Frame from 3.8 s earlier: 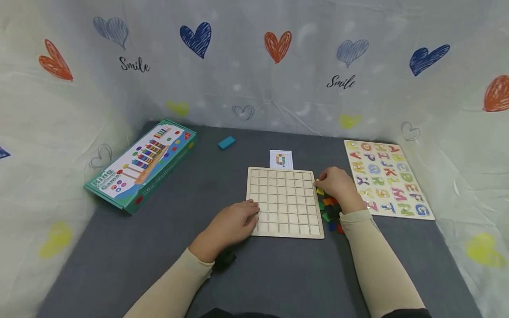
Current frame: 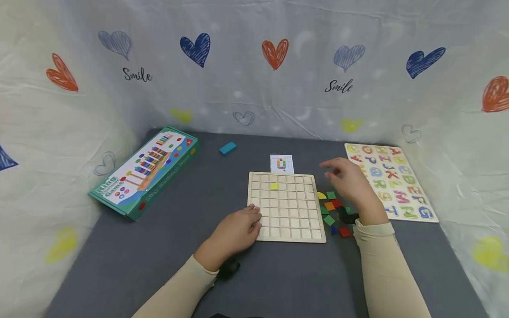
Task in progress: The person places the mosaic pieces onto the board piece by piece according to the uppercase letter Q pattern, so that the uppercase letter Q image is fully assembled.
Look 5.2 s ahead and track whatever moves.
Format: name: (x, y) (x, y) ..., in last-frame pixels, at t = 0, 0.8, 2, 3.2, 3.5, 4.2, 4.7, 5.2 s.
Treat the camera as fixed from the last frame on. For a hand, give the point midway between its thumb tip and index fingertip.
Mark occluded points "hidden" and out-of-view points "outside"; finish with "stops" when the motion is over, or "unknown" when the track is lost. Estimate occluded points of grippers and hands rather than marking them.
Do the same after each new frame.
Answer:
red square tile: (336, 203) (337, 203) (314, 180) (282, 186) stops
right hand: (321, 171) (334, 203) (316, 179) (282, 184) (285, 180) (320, 192) stops

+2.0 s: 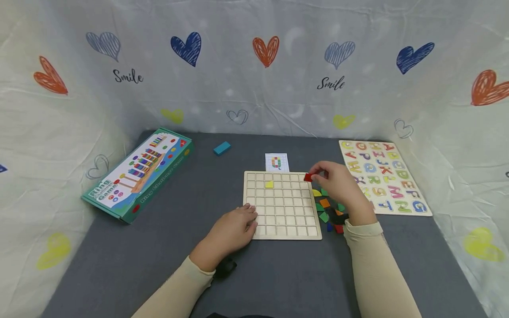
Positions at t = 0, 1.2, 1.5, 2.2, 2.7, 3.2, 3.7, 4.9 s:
red square tile: (309, 178) (277, 185) stops
yellow quarter-circle tile: (317, 193) (317, 193) (317, 193) (317, 193) (316, 192) (316, 191) (290, 180) (285, 184)
right hand: (310, 177) (277, 182) (280, 178) (315, 189) (314, 193) (316, 192) (290, 178) (285, 183)

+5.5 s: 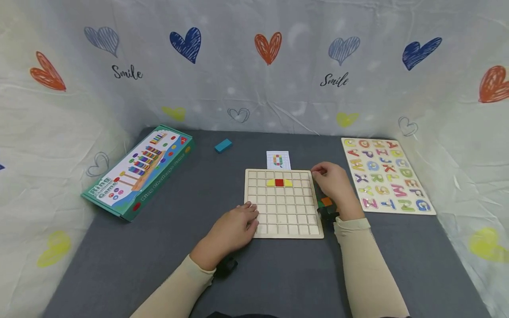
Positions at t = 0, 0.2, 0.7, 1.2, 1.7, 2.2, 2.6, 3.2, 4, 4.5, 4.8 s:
green square tile: (328, 190) (328, 190) (327, 189) (328, 190) (307, 183) (290, 189) stops
right hand: (311, 172) (331, 179) (326, 189) (329, 189) (310, 182) (291, 187) (289, 189) (291, 188) (326, 208) (325, 218) (324, 215)

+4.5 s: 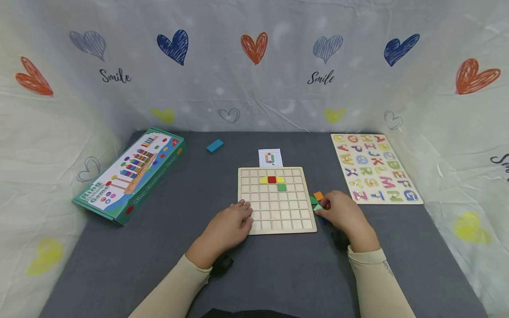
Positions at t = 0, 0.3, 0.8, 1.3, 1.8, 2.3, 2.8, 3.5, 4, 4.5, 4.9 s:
green square tile: (318, 208) (316, 208) (292, 190) (283, 193) stops
orange square tile: (319, 196) (319, 196) (319, 196) (319, 196) (319, 196) (319, 196) (319, 196) (320, 196) (294, 179) (264, 185) (263, 187)
right hand: (317, 212) (316, 209) (292, 188) (283, 192) (282, 195) (286, 191) (318, 190) (316, 197) (294, 177) (263, 183) (262, 185)

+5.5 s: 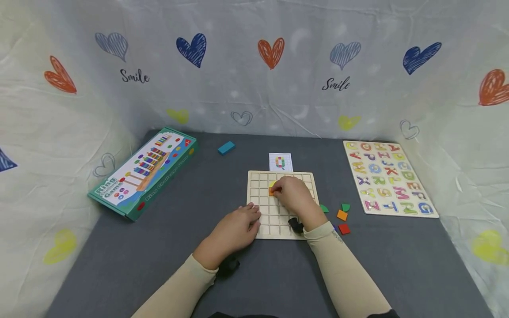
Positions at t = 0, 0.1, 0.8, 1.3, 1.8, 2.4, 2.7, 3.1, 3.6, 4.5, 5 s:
orange square tile: (342, 215) (342, 215) (342, 215) (343, 215) (344, 217) (337, 202) (299, 193) (278, 192) (273, 198) stops
right hand: (271, 193) (271, 193) (334, 207) (337, 215) (342, 219) (336, 203) (300, 192) (278, 191) (273, 196) (272, 201) (301, 184)

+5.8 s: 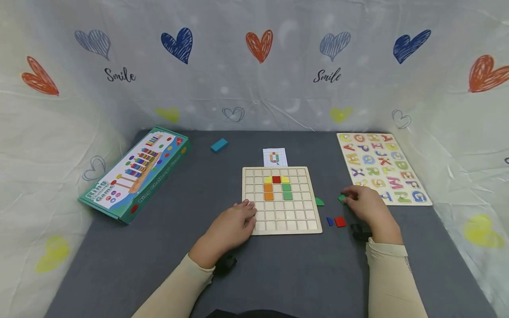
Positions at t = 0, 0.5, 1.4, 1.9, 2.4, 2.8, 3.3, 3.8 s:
green quarter-circle tile: (342, 199) (342, 200) (283, 195) (269, 203) stops
right hand: (342, 197) (339, 201) (283, 195) (268, 202) (268, 204) (268, 205) (315, 186) (338, 219)

